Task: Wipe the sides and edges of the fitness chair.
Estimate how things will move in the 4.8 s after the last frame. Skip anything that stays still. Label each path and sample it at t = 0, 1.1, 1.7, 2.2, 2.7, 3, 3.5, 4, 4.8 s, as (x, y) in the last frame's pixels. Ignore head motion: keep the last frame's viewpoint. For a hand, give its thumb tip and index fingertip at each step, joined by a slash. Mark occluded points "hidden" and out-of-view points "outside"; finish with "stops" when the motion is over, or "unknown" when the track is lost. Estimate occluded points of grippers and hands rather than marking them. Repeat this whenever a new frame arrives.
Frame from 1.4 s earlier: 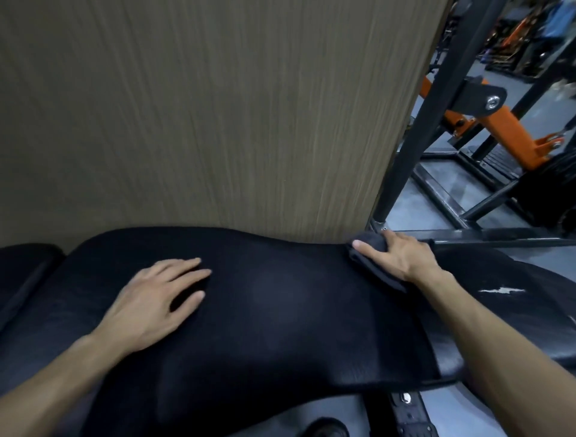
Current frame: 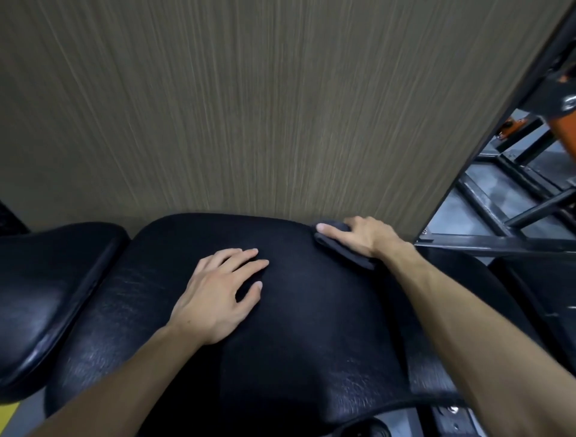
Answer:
dark gray towel: (342, 244) (274, 221) (344, 240) (278, 227) (327, 239) (254, 227) (263, 219) (127, 227) (86, 264)
left hand: (258, 282)/(265, 260) (255, 283)/(263, 261) (255, 279)/(263, 258) (259, 280)/(265, 258) (261, 281)/(267, 260) (257, 283)/(265, 260) (65, 262)/(91, 260) (36, 249)/(57, 243) (33, 251)/(53, 245)
right hand: (318, 226)/(341, 234) (248, 217)/(278, 216) (324, 233)/(352, 237) (265, 225)/(285, 213) (310, 230)/(333, 235) (230, 213)/(256, 214) (232, 207)/(260, 213) (100, 234)/(132, 235) (47, 308)/(70, 290)

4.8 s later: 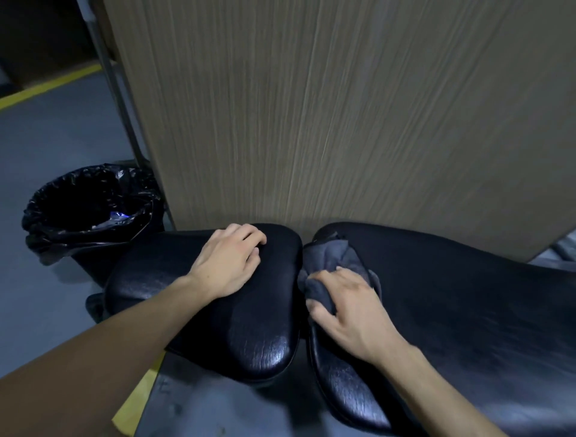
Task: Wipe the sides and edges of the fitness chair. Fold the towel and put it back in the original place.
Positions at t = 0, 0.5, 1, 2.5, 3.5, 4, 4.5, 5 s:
dark gray towel: (333, 268) (321, 230) (212, 223) (99, 296) outside outside outside outside
left hand: (255, 250)/(261, 245) (168, 257)/(176, 241) (160, 254)/(166, 228) outside/(12, 262) outside/(234, 405) unknown
right hand: (311, 304)/(311, 290) (286, 238)/(297, 223) (171, 226)/(188, 225) (107, 338)/(103, 312) outside outside outside outside

